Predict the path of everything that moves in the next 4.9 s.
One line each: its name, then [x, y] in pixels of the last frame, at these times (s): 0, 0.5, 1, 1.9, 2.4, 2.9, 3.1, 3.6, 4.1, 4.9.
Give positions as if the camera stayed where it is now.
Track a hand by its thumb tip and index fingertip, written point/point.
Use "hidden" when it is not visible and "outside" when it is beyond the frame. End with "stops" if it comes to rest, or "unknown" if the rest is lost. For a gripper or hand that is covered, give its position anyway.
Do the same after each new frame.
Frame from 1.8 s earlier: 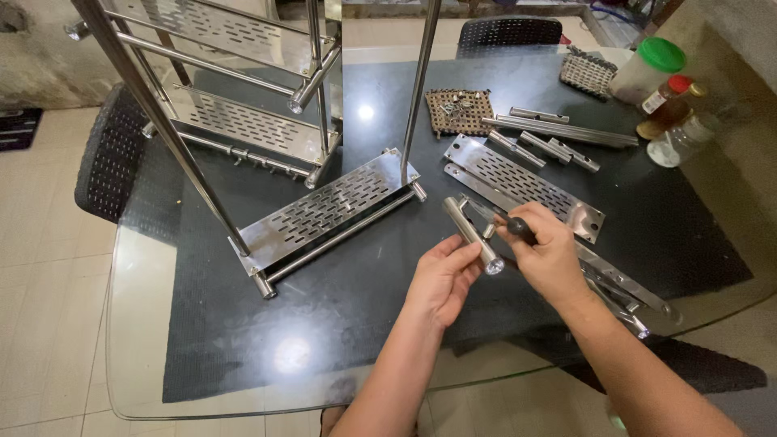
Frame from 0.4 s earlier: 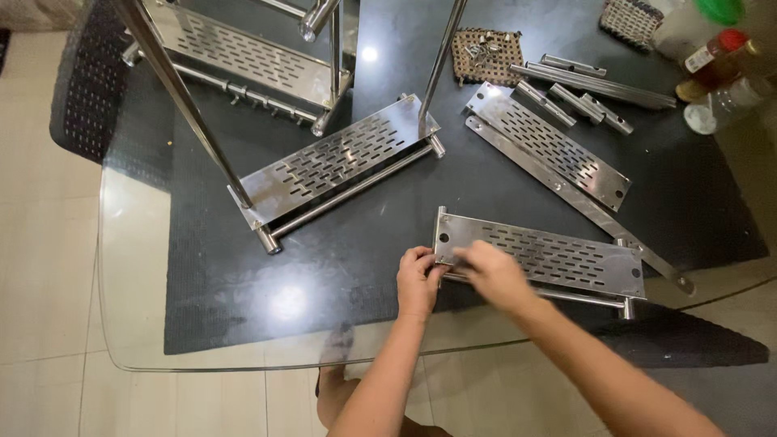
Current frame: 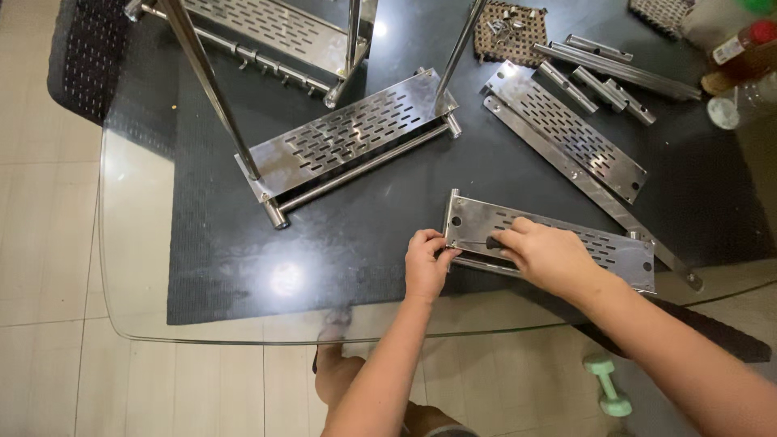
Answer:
black-handled screwdriver: [488, 243] [481, 241] [465, 239] [469, 237] [471, 235] [469, 234] [473, 234] [469, 235] hidden hidden
right hand: [504, 255]/[496, 237] [506, 250]/[485, 234] [489, 245]/[480, 234] [488, 237]/[480, 228] [490, 244]/[470, 223] [486, 233]/[476, 217] [486, 239]/[477, 225] [482, 232]/[477, 218] [485, 248]/[476, 238] [471, 225]/[467, 216]

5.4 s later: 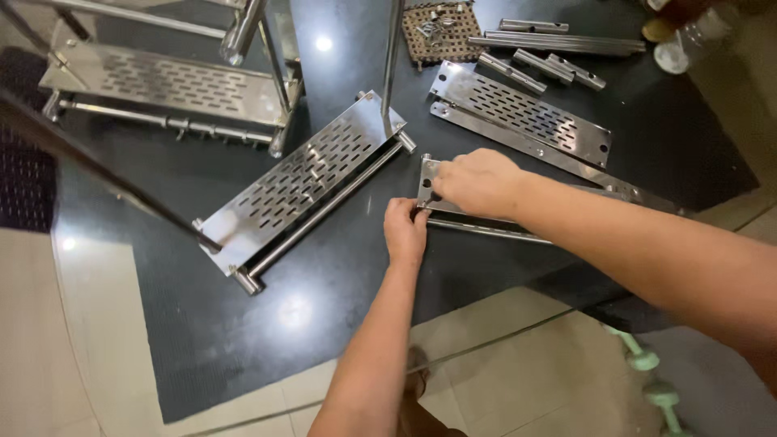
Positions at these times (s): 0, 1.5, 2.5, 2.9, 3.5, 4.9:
black-handled screwdriver: hidden [462, 201] [755, 137] outside outside outside
perforated steel shelf with rail: [522, 209] [520, 211] [560, 126] outside outside outside
left hand: [426, 210]/[420, 205] [422, 216]/[415, 210] [418, 160]/[406, 123] unknown
right hand: [456, 196]/[452, 194] [470, 212]/[484, 211] [705, 156]/[691, 158] outside outside outside

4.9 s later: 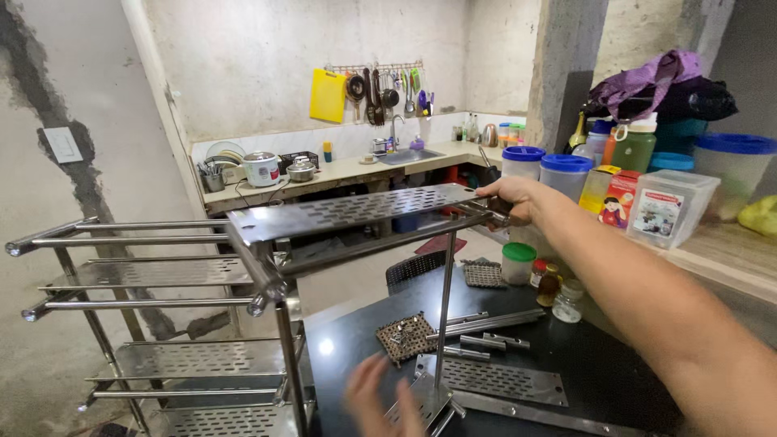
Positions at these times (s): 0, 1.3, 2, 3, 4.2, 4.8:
black-handled screwdriver: [490, 170] [487, 173] [500, 173] [509, 177] [485, 186] [506, 192]
perforated steel shelf with rail: [364, 216] [366, 278] [363, 207] [402, 185] [359, 272] [396, 280]
left hand: [398, 378]/[373, 359] [469, 226]/[465, 217] [469, 225]/[470, 219] [468, 224]/[468, 219] [440, 224]/[447, 218] [337, 403]/[330, 392]
right hand: [477, 189]/[474, 200] [475, 195]/[475, 200] [487, 187]/[481, 196] [495, 193]/[484, 200] [475, 207]/[472, 211] [491, 206]/[491, 212]

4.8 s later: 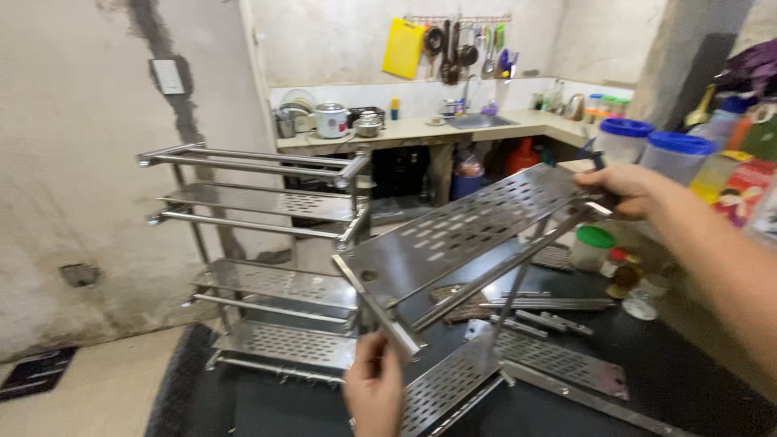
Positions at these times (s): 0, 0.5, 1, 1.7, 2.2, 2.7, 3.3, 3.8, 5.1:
black-handled screwdriver: [597, 161] [594, 158] [395, 335] [446, 310] [440, 333] [426, 340] [607, 163] [566, 157] [566, 181]
perforated steel shelf with rail: [467, 237] [460, 224] [440, 223] [415, 222] [422, 227] [441, 229] [449, 214] [434, 206] [439, 213]
left hand: [407, 339]/[399, 329] [398, 284]/[350, 242] [400, 277]/[381, 251] [390, 276]/[393, 261] [380, 277]/[386, 259] [379, 251]/[394, 259] [386, 330]/[362, 320] [531, 188]/[526, 183] [528, 224]/[506, 213]
right hand: [576, 176]/[575, 182] [578, 170]/[588, 158] [406, 323]/[373, 281] [423, 307]/[413, 269] [419, 326]/[406, 287] [418, 334]/[394, 296] [594, 175]/[596, 160] [562, 182]/[553, 178] [563, 203]/[552, 199]

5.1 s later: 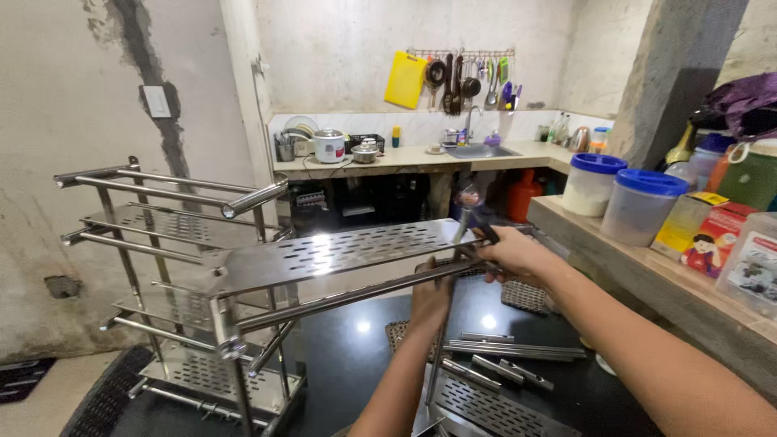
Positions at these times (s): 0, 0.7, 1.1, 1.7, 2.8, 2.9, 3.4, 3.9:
black-handled screwdriver: [483, 228] [320, 305] [303, 311] [259, 351] [261, 353] [257, 354] [482, 224] [505, 265]
perforated steel shelf with rail: [346, 255] [361, 265] [347, 271] [347, 275] [347, 281] [345, 284] [354, 285] [356, 293]
left hand: [449, 271]/[431, 257] [199, 296]/[223, 296] [227, 293]/[250, 300] [234, 307]/[259, 308] [226, 322]/[245, 316] [213, 316]/[239, 317] [236, 294]/[252, 300] [176, 289]/[210, 293]
right hand: [477, 252]/[470, 246] [318, 325]/[289, 276] [294, 337]/[258, 289] [254, 372]/[213, 321] [266, 370]/[213, 324] [256, 375]/[210, 324] [458, 229]/[462, 214] [490, 285]/[488, 289]

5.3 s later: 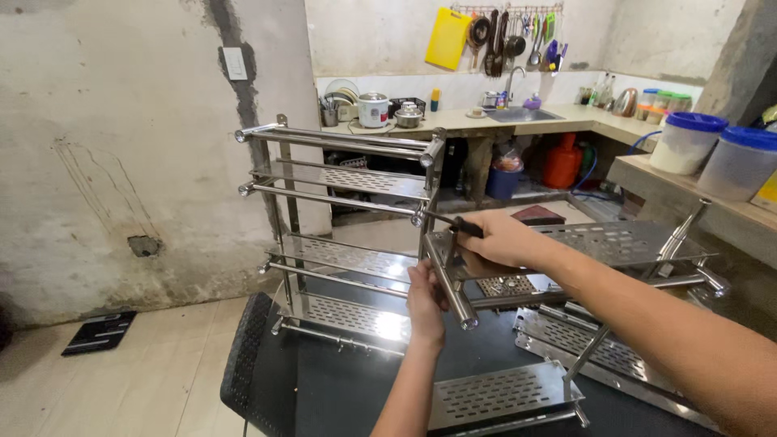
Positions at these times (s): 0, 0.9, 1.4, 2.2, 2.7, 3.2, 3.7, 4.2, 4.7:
black-handled screwdriver: [461, 225] [716, 233] [681, 241] [554, 255] [487, 240] [462, 263] [469, 263] [661, 273] [634, 302]
perforated steel shelf with rail: [571, 252] [555, 255] [542, 262] [564, 264] [566, 275] [553, 279] [536, 283] [516, 298] [500, 322]
left hand: [412, 266]/[443, 263] [441, 268]/[423, 246] [454, 264]/[450, 252] [443, 290]/[459, 296] [455, 302]/[466, 305] [421, 298]/[423, 277] [426, 310]/[412, 281] [424, 309]/[415, 285] [423, 329]/[415, 305]
right hand: [458, 241]/[458, 244] [690, 239]/[696, 236] [658, 255]/[653, 250] [542, 264]/[524, 243] [476, 265]/[458, 253] [458, 286]/[437, 267] [464, 274]/[459, 256] [638, 284]/[634, 285] [615, 315]/[611, 316]

